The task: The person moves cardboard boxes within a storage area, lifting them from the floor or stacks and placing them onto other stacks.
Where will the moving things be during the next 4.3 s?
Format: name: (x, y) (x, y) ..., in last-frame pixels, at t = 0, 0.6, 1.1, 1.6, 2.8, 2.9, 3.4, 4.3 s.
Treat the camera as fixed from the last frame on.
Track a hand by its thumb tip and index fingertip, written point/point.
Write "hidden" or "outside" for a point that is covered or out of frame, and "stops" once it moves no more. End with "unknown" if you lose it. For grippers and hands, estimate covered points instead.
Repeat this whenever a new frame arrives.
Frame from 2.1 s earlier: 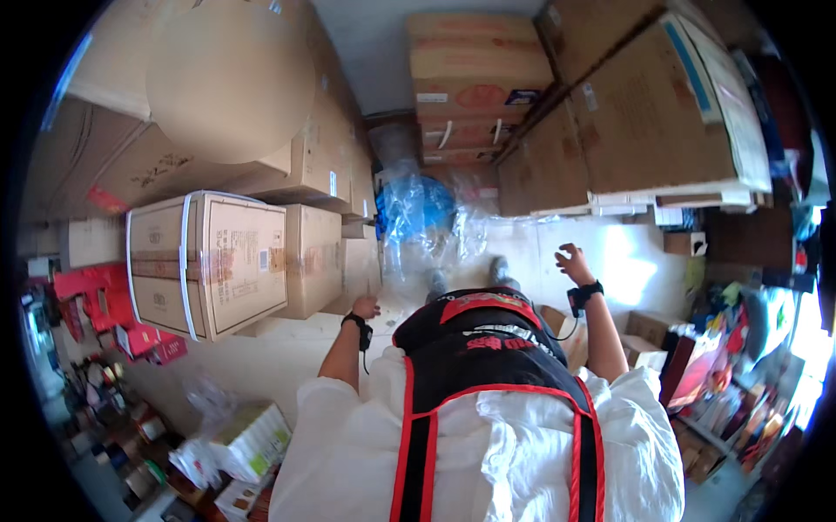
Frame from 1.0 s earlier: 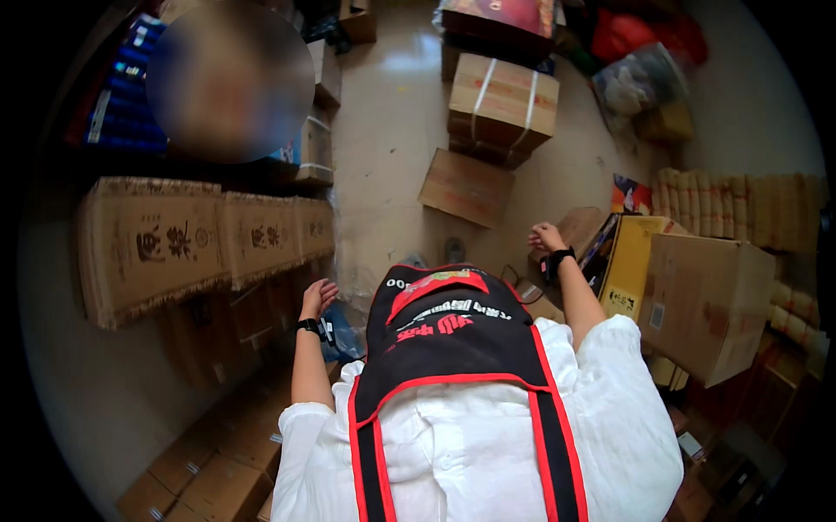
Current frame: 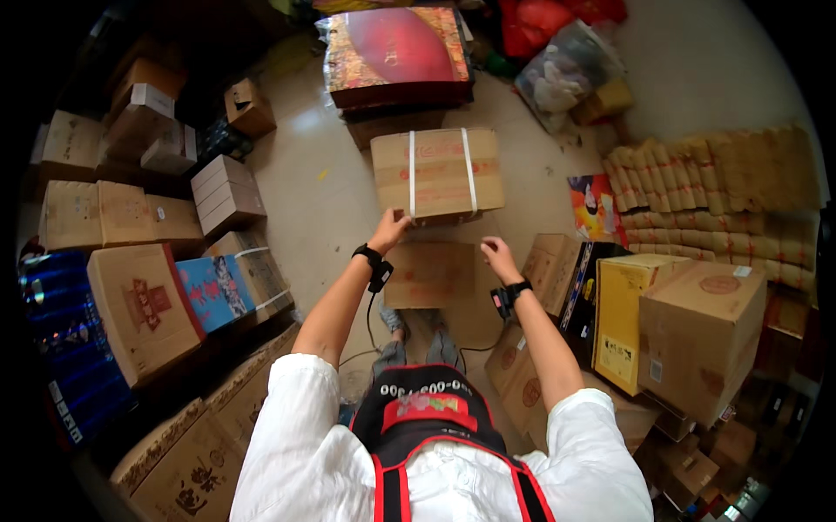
cardboard box with two white straps: (438, 174) (440, 168) (407, 336) (408, 451) outside outside stops
left hand: (409, 215)/(402, 210) (424, 188)/(424, 190) (388, 373)/(388, 370) (428, 486)/(426, 485) outside outside outside outside
right hand: (481, 245)/(483, 240) (464, 190)/(469, 193) (444, 343)/(453, 338) (431, 458)/(430, 448) outside outside outside outside

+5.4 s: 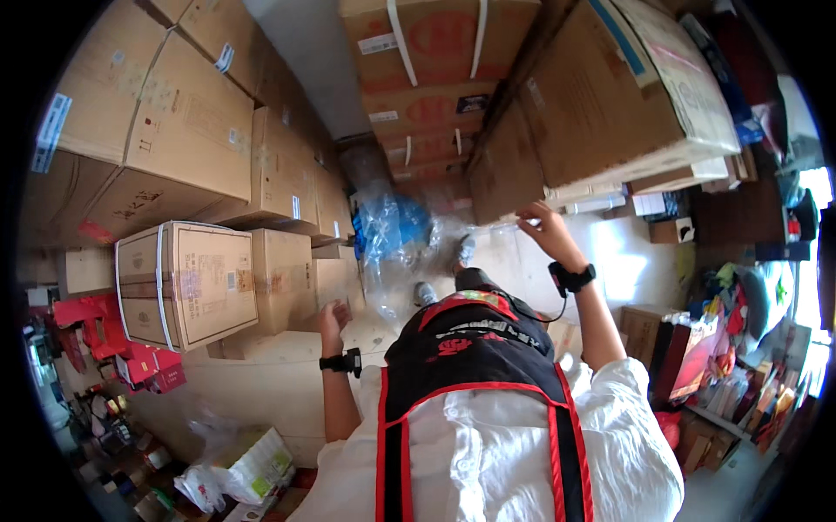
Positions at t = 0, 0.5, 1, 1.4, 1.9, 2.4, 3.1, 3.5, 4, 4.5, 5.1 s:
taped cardboard box with red logo: (566, 339) (566, 339) (566, 339) (566, 339) (566, 339) (566, 339) (565, 320) (572, 311) (570, 343) (581, 366) (484, 321)
left hand: (333, 300)/(342, 300) (430, 253)/(432, 253) (567, 284)/(561, 285) (618, 292)/(612, 291) (614, 295)/(607, 292) (588, 301)/(579, 296) (585, 290)/(578, 274) (594, 270)/(582, 267) (582, 281)/(572, 288) (546, 303)/(535, 305) (385, 340)/(398, 329)
right hand: (520, 222)/(521, 212) (593, 305)/(592, 300) (644, 378)/(642, 376) (630, 412)/(627, 409) (592, 401)/(589, 399) (561, 374)/(556, 375) (577, 348)/(567, 361) (571, 347)/(560, 347) (594, 382)/(588, 389) (626, 401)/(631, 392) (571, 323)/(570, 279)

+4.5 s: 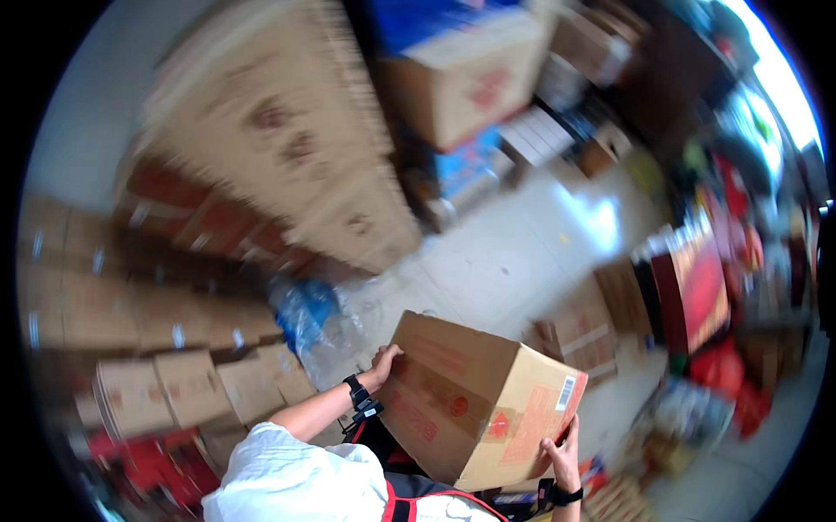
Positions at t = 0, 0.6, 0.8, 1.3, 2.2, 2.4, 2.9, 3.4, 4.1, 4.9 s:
taped cardboard box with red logo: (479, 402) (299, 396) (214, 359) (51, 238) (82, 169) (80, 164) (98, 153) (101, 147) (100, 136) (100, 136)
left hand: (399, 347)/(400, 351) (231, 428)/(246, 419) (165, 418)/(175, 405) unknown
right hand: (544, 437)/(574, 409) (319, 385)/(324, 332) (213, 346)/(227, 288) (81, 218)/(104, 130) (146, 151)/(160, 120) (156, 118)/(170, 104) (160, 108)/(173, 98) (163, 107)/(178, 97) (156, 138)/(161, 118) (269, 296)/(273, 296)

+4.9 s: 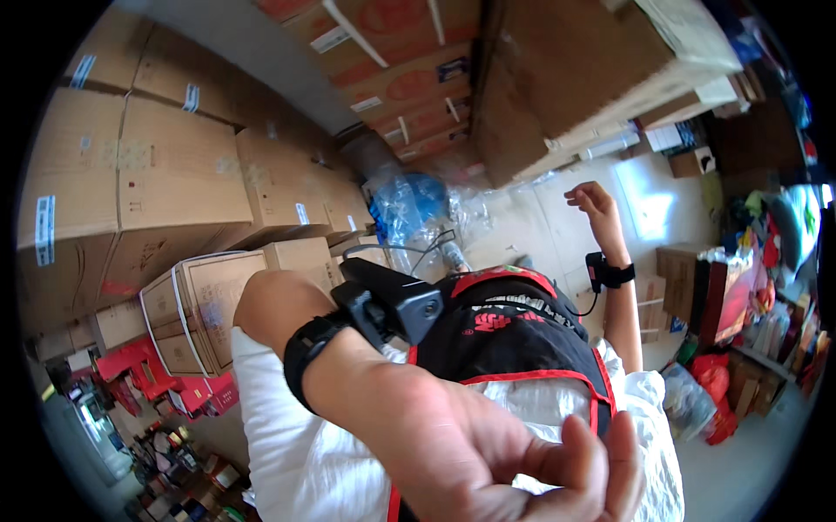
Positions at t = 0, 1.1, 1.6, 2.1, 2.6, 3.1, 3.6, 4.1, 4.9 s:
cardboard box with two white straps: (649, 307) (649, 307) (649, 307) (649, 307) (648, 291) (670, 293) (690, 292) (628, 286) (524, 266)
left hand: (614, 470)/(631, 461) (686, 292)/(687, 276) (710, 278)/(710, 266) (670, 280)/(665, 273) (647, 284)/(641, 281) (666, 284)/(662, 283) (682, 301)/(679, 298) (679, 340)/(673, 328) unknown
right hand: (581, 193)/(576, 193) (663, 366)/(659, 365) (682, 367)/(680, 366) (658, 334)/(657, 333) (643, 305)/(636, 306) (664, 316)/(661, 314) (689, 332)/(689, 323) (610, 343)/(598, 329) (512, 220)/(483, 220)

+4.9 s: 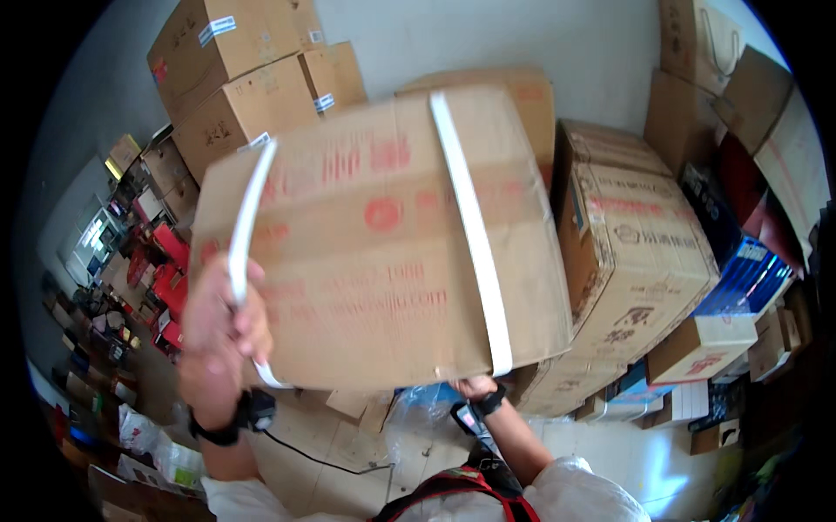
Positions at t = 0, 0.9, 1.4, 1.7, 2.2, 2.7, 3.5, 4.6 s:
cardboard box with two white straps: (385, 241) (484, 32) (484, 56) (488, 59) (478, 40) (482, 37) (493, 46) (493, 46)
left hand: (225, 359)/(256, 263) (415, 61)/(382, 53) (413, 74)/(416, 77) (413, 78)/(417, 79) (411, 82)/(405, 87) (419, 85)/(406, 87) (397, 229)/(401, 228) (376, 471)/(377, 475)
right hand: (456, 346)/(441, 338) (558, 95)/(581, 91) (534, 75)/(558, 68) (535, 73)/(556, 68) (518, 83)/(546, 70) (524, 78)/(556, 72) (526, 100)/(565, 91) (609, 266)/(616, 246)

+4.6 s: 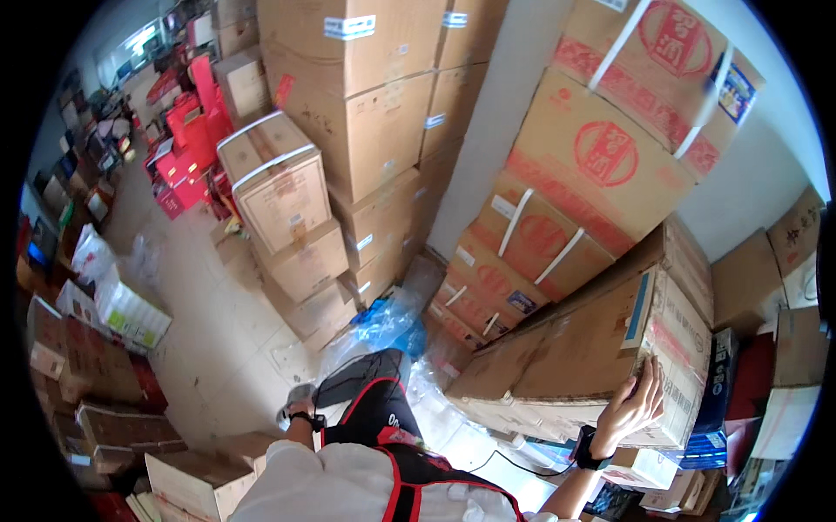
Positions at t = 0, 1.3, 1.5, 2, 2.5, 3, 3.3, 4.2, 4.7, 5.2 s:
left hand: (305, 389)/(304, 393) (317, 409)/(309, 410) (320, 410)/(314, 414) (321, 407)/(313, 412) (321, 414)/(310, 422) (310, 418)/(304, 423) (311, 423)/(308, 423) (307, 425)/(299, 425) (311, 434)/(313, 435) (311, 440)/(315, 441)
right hand: (640, 371)/(655, 355) (637, 370)/(657, 353) (638, 374)/(657, 356) (638, 367)/(656, 350) (636, 365)/(653, 349) (638, 357)/(652, 342) (635, 363)/(651, 347) (634, 356)/(649, 342) (637, 359)/(655, 347) (649, 382)/(674, 370)

